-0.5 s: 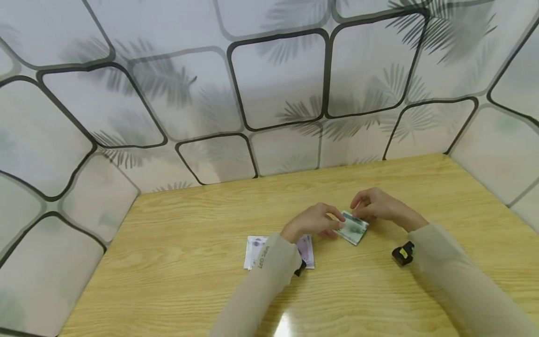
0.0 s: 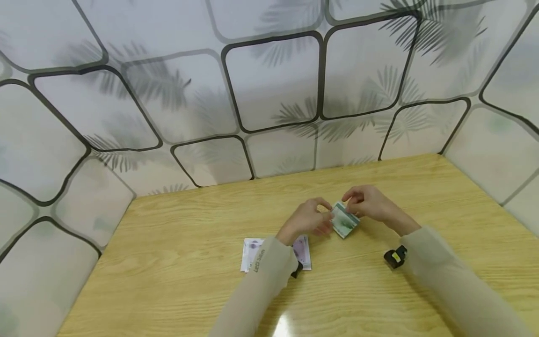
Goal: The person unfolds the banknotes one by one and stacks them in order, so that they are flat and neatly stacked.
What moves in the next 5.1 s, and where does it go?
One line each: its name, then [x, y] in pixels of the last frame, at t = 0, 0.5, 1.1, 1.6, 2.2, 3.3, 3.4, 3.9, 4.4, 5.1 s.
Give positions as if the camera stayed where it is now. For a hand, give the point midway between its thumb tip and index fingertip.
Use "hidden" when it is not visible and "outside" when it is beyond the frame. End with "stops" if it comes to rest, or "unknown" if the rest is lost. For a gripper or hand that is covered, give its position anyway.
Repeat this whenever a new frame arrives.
green banknote: [344, 220] [342, 208] [338, 205] [327, 198] [317, 203] [299, 210] [299, 211] [293, 216] [286, 223] [278, 238]
left hand: [334, 213] [331, 206] [319, 204] [303, 197] [289, 201] [270, 210] [269, 210] [263, 217] [256, 219] [251, 232]
right hand: [344, 206] [343, 200] [349, 194] [350, 190] [342, 200] [328, 207] [327, 207] [322, 213] [314, 219] [303, 229]

